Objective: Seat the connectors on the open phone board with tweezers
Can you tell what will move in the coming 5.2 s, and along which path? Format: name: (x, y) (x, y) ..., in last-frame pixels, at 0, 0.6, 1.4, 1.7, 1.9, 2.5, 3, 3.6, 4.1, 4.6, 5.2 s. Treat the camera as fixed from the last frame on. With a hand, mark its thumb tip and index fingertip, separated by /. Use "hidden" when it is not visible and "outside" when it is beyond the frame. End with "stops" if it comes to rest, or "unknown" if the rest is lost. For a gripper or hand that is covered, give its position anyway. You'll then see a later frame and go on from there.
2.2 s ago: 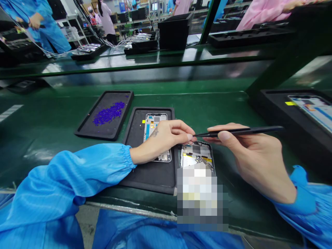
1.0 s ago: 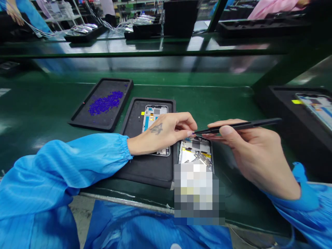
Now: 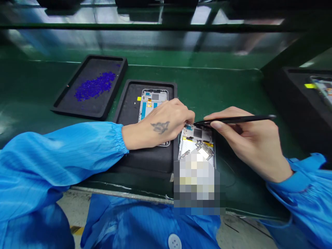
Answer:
black tweezers: (234, 120) (238, 117) (236, 118) (232, 120) (239, 107) (242, 115) (290, 115) (300, 115) (251, 122) (239, 134) (240, 126)
open phone with battery and loose circuit board: (197, 162) (197, 162) (197, 162) (197, 162) (197, 162) (195, 169) (212, 201) (196, 177) (197, 165) stops
left hand: (183, 118)/(189, 124) (184, 119)/(189, 125) (184, 120)/(189, 125) (184, 119)/(188, 125) (189, 120)/(192, 124) (196, 208)/(213, 195) outside/(222, 241) (195, 233)/(211, 213) (207, 222)/(217, 202) (181, 125)/(185, 127) (182, 125)/(186, 130)
right hand: (209, 120)/(202, 120) (212, 118)/(205, 118) (211, 121)/(204, 119) (211, 119)/(204, 118) (220, 109)/(210, 111) (226, 117)/(217, 117) (271, 113)/(248, 116) (277, 110)/(260, 115) (228, 124)/(217, 120) (211, 132)/(204, 131) (217, 125)/(211, 124)

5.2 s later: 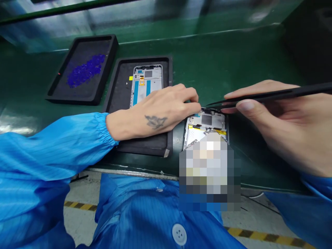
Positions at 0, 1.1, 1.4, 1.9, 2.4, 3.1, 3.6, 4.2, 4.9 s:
black tweezers: (270, 95) (267, 108) (265, 109) (263, 108) (271, 90) (260, 88) (262, 89) (259, 84) (261, 86)
right hand: (233, 99)/(225, 99) (224, 109)/(217, 106) (221, 110)/(214, 108) (221, 108)/(214, 105) (236, 95)/(225, 93) (221, 98)/(213, 105) stops

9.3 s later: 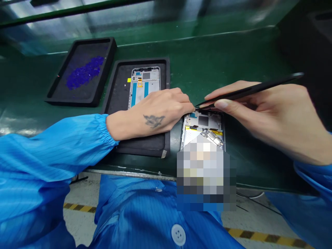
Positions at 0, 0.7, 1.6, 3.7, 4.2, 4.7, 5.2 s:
black tweezers: (250, 90) (252, 89) (258, 85) (256, 172) (255, 172) (257, 138) (258, 110)
left hand: (178, 108)/(188, 112) (180, 109)/(188, 112) (179, 107)/(192, 111) (208, 98)/(203, 105) (203, 99)/(205, 107) (208, 100)/(208, 107) (194, 79)/(201, 85)
right hand: (214, 101)/(205, 100) (215, 99)/(207, 100) (221, 97)/(214, 104) (258, 157)/(222, 141) (259, 156)/(225, 139) unknown

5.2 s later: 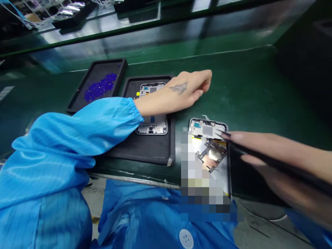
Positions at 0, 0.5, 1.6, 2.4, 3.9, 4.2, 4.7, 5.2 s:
black tweezers: (255, 124) (255, 103) (244, 100) (245, 104) (229, 100) (238, 98) (247, 91) (263, 98)
left hand: (196, 94)/(203, 99) (186, 121)/(190, 126) (188, 121)/(190, 127) (188, 123)/(190, 127) (187, 122)/(190, 127) (188, 122)/(190, 127) (188, 121)/(194, 123) (186, 117)/(188, 121)

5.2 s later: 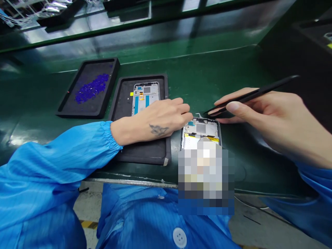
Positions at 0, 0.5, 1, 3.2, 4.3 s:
black tweezers: (251, 95) (248, 96) (238, 102) hidden hidden
black foam tray holding a blue-striped phone frame: (139, 118) (139, 118) (139, 118) (139, 118) (171, 140)
left hand: (180, 116)/(183, 119) (183, 120)/(185, 120) (176, 115)/(185, 116) outside/(221, 240) (177, 201)/(172, 192)
right hand: (221, 103)/(214, 107) (221, 103)/(213, 106) (212, 109)/(203, 113) outside/(312, 196) (221, 55)/(203, 65)

